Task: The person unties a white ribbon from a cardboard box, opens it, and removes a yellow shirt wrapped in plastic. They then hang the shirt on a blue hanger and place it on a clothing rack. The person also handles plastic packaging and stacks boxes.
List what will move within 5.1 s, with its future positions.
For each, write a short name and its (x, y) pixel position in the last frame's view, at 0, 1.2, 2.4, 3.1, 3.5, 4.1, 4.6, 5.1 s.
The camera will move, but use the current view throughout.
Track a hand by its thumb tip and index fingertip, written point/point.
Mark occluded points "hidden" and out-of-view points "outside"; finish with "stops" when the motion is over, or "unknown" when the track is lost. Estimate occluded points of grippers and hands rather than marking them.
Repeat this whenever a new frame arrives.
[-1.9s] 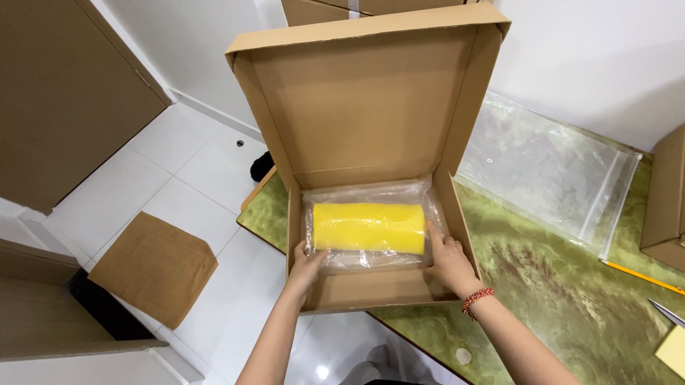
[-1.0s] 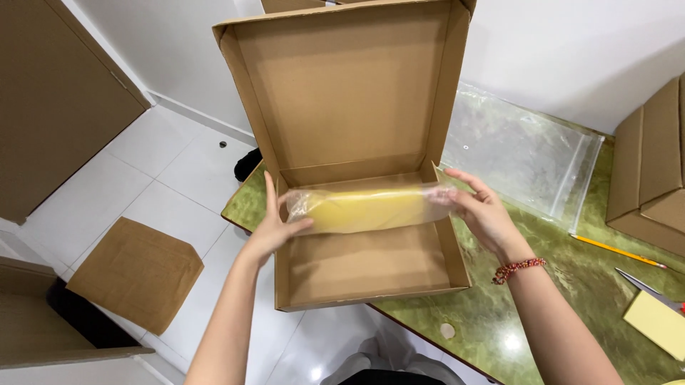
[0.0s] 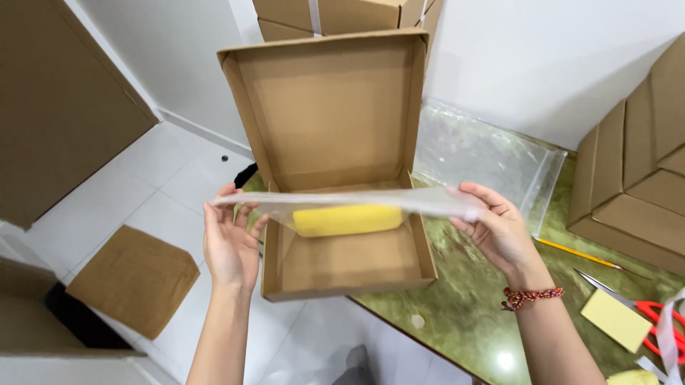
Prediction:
yellow polo shirt: (348, 220) (337, 276) (337, 276) (337, 276) (337, 276) (352, 241) (345, 234) (319, 224)
clear plastic zip bag: (348, 209) (364, 273) (381, 279) (392, 275) (390, 296) (409, 302) (389, 298) (442, 253)
left hand: (206, 205)/(232, 187) (420, 292)/(430, 275) (337, 322)/(333, 328) (340, 307)/(362, 279) (321, 296)/(349, 243) (261, 296)/(280, 284) (258, 278)/(276, 270) (302, 237)/(294, 232)
right hand: (468, 211)/(462, 184) (466, 249)/(459, 240) (499, 217)/(495, 214) (490, 253)/(496, 233) (398, 354)/(397, 323) (352, 244)/(334, 229) (353, 240)/(334, 219) (333, 210)/(340, 206)

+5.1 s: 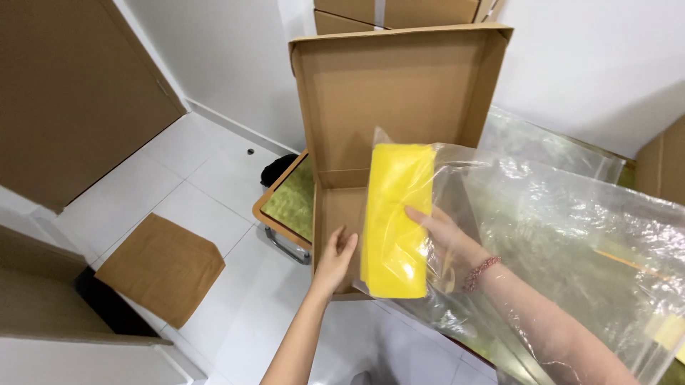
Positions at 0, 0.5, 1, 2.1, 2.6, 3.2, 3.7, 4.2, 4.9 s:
yellow polo shirt: (397, 220) (429, 245) (493, 307) (586, 333) outside outside outside outside outside
clear plastic zip bag: (508, 257) (501, 284) (378, 255) (383, 247) (383, 247) (383, 247) hidden hidden hidden
left hand: (358, 233)/(344, 227) (343, 230)/(344, 229) (257, 220)/(256, 218) (463, 302)/(467, 288) outside outside outside outside outside
right hand: (400, 207)/(401, 203) (426, 225)/(425, 222) (474, 279)/(471, 273) (607, 304)/(564, 294) outside outside outside outside outside

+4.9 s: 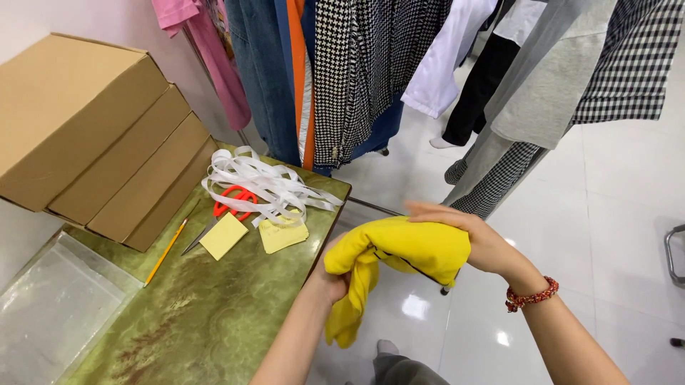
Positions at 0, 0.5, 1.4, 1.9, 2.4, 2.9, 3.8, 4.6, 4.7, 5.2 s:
yellow polo shirt: (391, 255) (431, 276) (477, 205) (469, 157) (466, 112) (474, 81) (457, 119) (410, 148) (408, 148) (417, 155)
blue plastic hanger: hidden hidden outside outside outside outside (653, 59) (588, 183) (582, 183) (575, 180)
left hand: (365, 232)/(363, 230) (375, 243)/(356, 206) (448, 159)/(465, 148) (474, 88)/(481, 98) (493, 62)/(497, 72) (489, 28)/(489, 41) (486, 49)/(487, 60) (436, 89)/(440, 99) (434, 99)/(437, 109) (436, 113)/(411, 114)
right hand: (431, 247)/(409, 217) (436, 207)/(424, 212) (495, 130)/(481, 126) (507, 121)/(525, 50) outside outside outside (645, 163)/(646, 191) (633, 158)/(637, 184) (633, 153)/(609, 162)

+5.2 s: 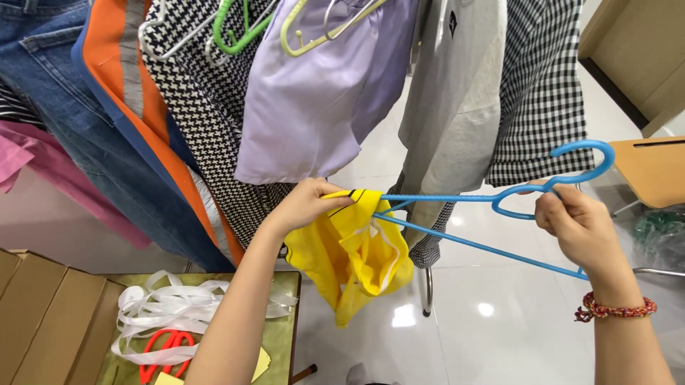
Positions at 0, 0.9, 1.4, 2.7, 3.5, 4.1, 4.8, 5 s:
yellow polo shirt: (351, 252) (415, 238) (415, 250) (397, 251) (412, 261) (421, 253) stops
blue plastic hanger: (503, 217) (515, 237) (478, 238) (434, 227) (410, 220) (422, 223) (429, 213) (416, 221)
left hand: (354, 200)/(329, 210) (420, 206)/(422, 199) (445, 213)/(454, 206) (423, 216)/(432, 192) (388, 217)/(400, 205) (404, 222)/(413, 211) (410, 214)/(413, 203) (399, 214)/(403, 205)
right hand: (545, 193)/(528, 202) (555, 216)/(537, 216) (500, 218)/(488, 219) (447, 240)/(448, 238) (539, 244)/(514, 222) (543, 242)/(528, 225) (509, 251)/(501, 219) (496, 269)/(486, 235)

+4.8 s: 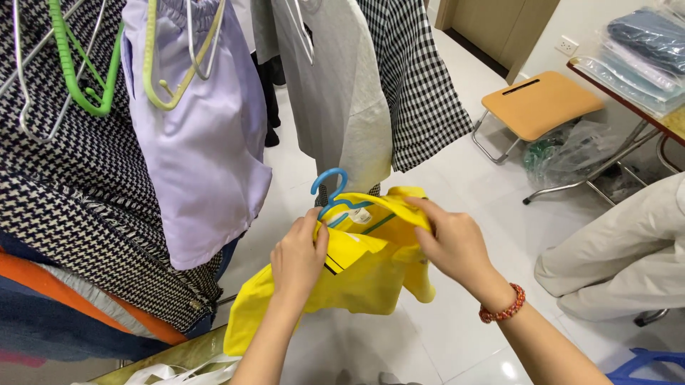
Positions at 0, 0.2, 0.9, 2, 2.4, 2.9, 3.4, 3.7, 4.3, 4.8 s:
yellow polo shirt: (348, 265) (343, 268) (349, 277) (346, 267) (361, 262) (375, 257) (368, 291) (403, 256) (279, 130) (274, 81)
blue plastic hanger: (345, 217) (335, 228) (300, 236) (332, 222) (354, 207) (388, 196) (364, 221) (356, 160) outside outside
left hand: (322, 227)/(322, 215) (313, 231)/(313, 220) (274, 238)/(274, 225) (308, 219)/(315, 207) (325, 222)/(319, 198) (281, 221)/(278, 216) (271, 202)/(275, 186) (248, 185)/(252, 164) (197, 171)/(192, 146) (194, 185)/(195, 164)
right hand: (419, 232)/(404, 203) (410, 255)/(395, 225) (445, 226)/(439, 220) (404, 218)/(394, 206) (424, 199)/(418, 192) (457, 196)/(452, 190) (452, 308)/(424, 278) (437, 219)/(406, 193) outside outside

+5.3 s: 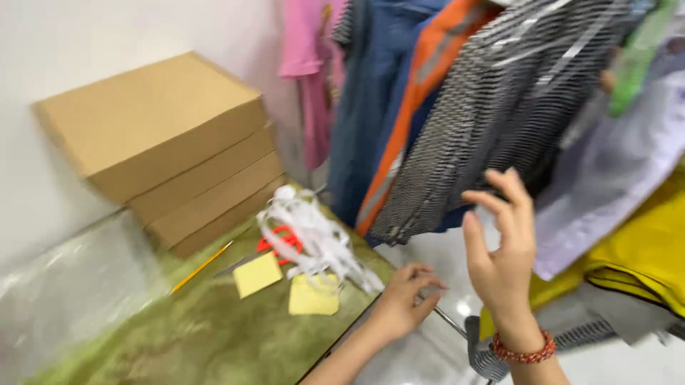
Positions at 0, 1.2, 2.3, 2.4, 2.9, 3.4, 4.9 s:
left hand: (436, 296)/(446, 288) outside outside outside outside outside outside
right hand: (473, 212)/(468, 196) outside outside/(113, 384) outside/(99, 384) outside outside outside

